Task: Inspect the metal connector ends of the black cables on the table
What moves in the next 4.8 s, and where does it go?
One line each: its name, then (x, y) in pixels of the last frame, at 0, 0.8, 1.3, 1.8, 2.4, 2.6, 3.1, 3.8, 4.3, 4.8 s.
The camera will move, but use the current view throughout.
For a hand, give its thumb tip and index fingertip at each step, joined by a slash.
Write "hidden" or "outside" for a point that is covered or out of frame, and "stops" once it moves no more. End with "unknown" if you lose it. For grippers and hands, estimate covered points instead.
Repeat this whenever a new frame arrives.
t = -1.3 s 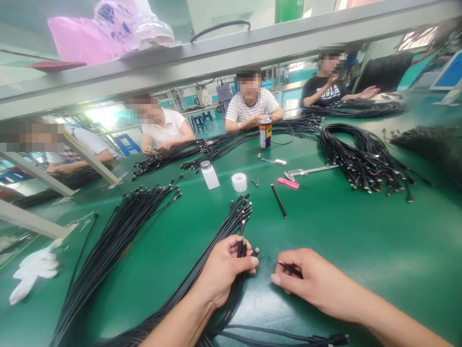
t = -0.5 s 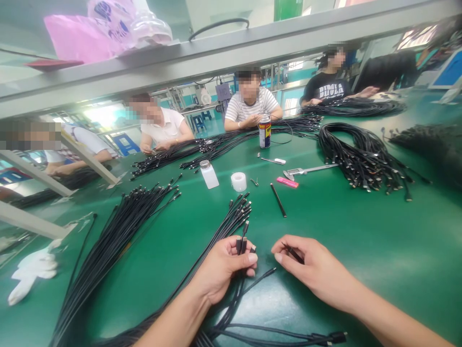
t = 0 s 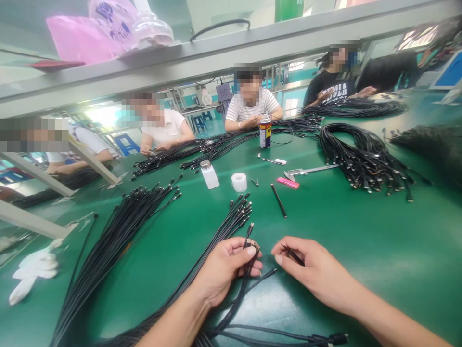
black utility knife: (295, 256) (294, 257) (295, 257) (294, 254) (297, 251) (298, 251) (305, 249) (293, 264) (296, 261) (301, 259)
bunch of black cables: (243, 281) (244, 282) (245, 284) (248, 284) (256, 284) (256, 286) (265, 302) (279, 330) stops
bunch of black cables: (227, 226) (227, 226) (227, 226) (227, 226) (227, 226) (227, 226) (227, 226) (226, 235) (232, 244) (220, 235)
left hand: (260, 249)/(259, 250) (263, 254)/(256, 251) (262, 254)/(255, 247) (259, 245)/(257, 249) (258, 242)/(261, 257) (254, 241)/(261, 256) (279, 311)/(286, 314) (217, 251)/(219, 246) (221, 259)/(227, 254) (212, 243)/(214, 242)
right hand: (277, 256)/(276, 264) (276, 257)/(275, 265) (275, 255)/(272, 263) (274, 255)/(273, 262) (276, 249)/(277, 259) (277, 248)/(277, 258) (286, 226)/(285, 220) (276, 242)/(270, 234) (278, 232)/(274, 226) (282, 227)/(279, 224)

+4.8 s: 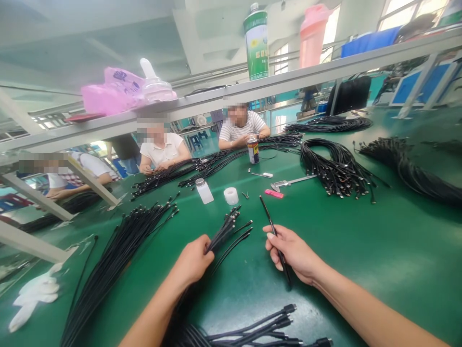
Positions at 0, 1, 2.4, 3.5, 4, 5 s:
black utility knife: (283, 260) (286, 255) (274, 256) (280, 257) (275, 259) (276, 260)
bunch of black cables: (214, 245) (227, 244) (256, 280) (241, 273) (241, 273) (242, 270)
left hand: (208, 254)/(210, 253) (227, 253)/(228, 252) (284, 283)/(273, 293) (251, 257)/(253, 260) (259, 263)/(259, 265) (257, 263)/(257, 265)
right hand: (265, 234)/(264, 231) (269, 236)/(266, 235) (260, 257)/(248, 243) (261, 242)/(257, 242) (253, 258)/(253, 262) (252, 258)/(263, 261)

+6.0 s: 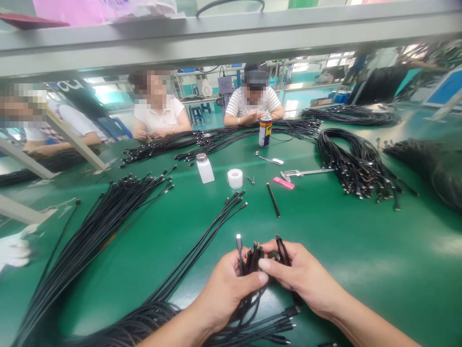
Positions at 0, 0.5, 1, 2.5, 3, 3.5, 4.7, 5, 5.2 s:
bunch of black cables: (251, 280) (250, 276) (253, 276) (256, 275) (254, 282) (256, 278) (261, 281) stops
left hand: (274, 279)/(270, 260) (263, 263)/(260, 253) (266, 267)/(260, 266) (263, 261)/(260, 259) (273, 276)/(258, 261) (268, 273)/(257, 258) (264, 267)/(260, 265) (267, 270)/(259, 269) (271, 277)/(256, 270)
right hand: (259, 262)/(255, 261) (262, 255)/(263, 257) (261, 255)/(278, 261) (258, 260)/(263, 257) (256, 272)/(261, 267) (260, 253)/(264, 255) (257, 263)/(270, 263) (257, 265)/(264, 261) (257, 266)/(261, 262)

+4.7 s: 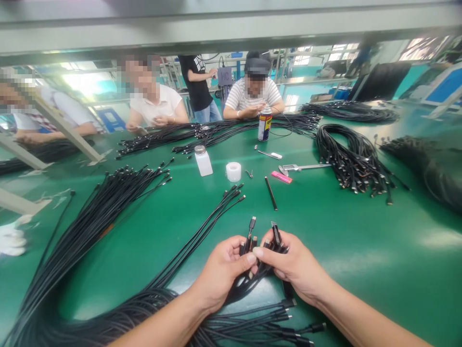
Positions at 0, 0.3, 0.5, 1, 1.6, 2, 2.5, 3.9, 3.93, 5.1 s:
black utility knife: (282, 260) (282, 261) (281, 261) (282, 262) (280, 261) (281, 262) (283, 257) (285, 255) (285, 255) (287, 233)
bunch of black cables: (256, 268) (256, 269) (256, 271) (256, 270) (255, 275) (254, 275) (260, 271) (261, 268) (261, 268) (286, 292)
left hand: (260, 255)/(256, 254) (262, 257)/(255, 257) (266, 264)/(252, 258) (257, 249)/(254, 252) (266, 262)/(245, 259) (258, 253)/(251, 257) (264, 260)/(250, 260) (257, 254)/(249, 245) (257, 253)/(248, 245) (227, 224)/(229, 207)
right hand: (253, 251)/(266, 252) (253, 254)/(260, 250) (253, 254)/(256, 251) (257, 245)/(258, 248) (254, 251)/(254, 250) (254, 251)/(255, 249) (263, 235)/(257, 232) (261, 237)/(272, 246) (261, 237)/(272, 246) (269, 224)/(267, 220)

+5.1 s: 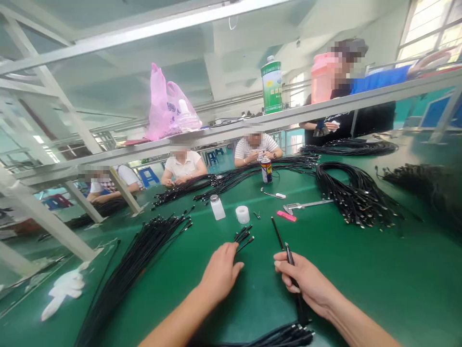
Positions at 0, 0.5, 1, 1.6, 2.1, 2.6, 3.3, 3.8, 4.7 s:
black utility knife: (293, 272) (300, 269) (297, 253) (306, 264) (295, 268) (298, 277) (293, 280) stops
small bunch of black cables: (235, 246) (243, 248) (272, 261) (268, 292) (274, 307) (270, 297) (257, 282) stops
left hand: (241, 265)/(242, 248) (248, 252)/(243, 249) (263, 270)/(270, 269) (283, 282)/(286, 295) (288, 311)/(295, 323) (285, 297)/(292, 321) (272, 286)/(274, 282) (274, 286)/(271, 284) (277, 291)/(268, 291)
right hand: (274, 262)/(275, 260) (280, 253)/(280, 253) (282, 245)/(277, 241) (287, 244)/(271, 238) (275, 262)/(265, 250) (272, 272)/(266, 267) (269, 279)/(264, 276) (267, 285)/(268, 286) (267, 277)/(269, 283)

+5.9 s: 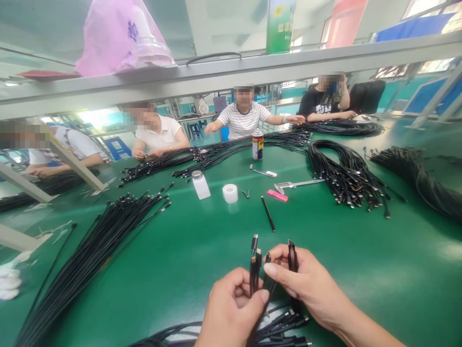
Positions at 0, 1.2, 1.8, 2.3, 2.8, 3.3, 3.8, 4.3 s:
black utility knife: (293, 270) (291, 265) (285, 296) hidden hidden hidden hidden hidden
small bunch of black cables: (256, 281) (230, 274) (243, 279) (249, 284) stops
left hand: (270, 293)/(260, 295) (233, 242)/(242, 237) (251, 259)/(246, 255) (257, 268)/(253, 263) (259, 271)/(257, 266) stops
right hand: (266, 268)/(266, 270) (277, 267)/(282, 275) (271, 306)/(268, 305) (267, 273)/(248, 264) (266, 274)/(247, 264) (267, 275)/(248, 268) stops

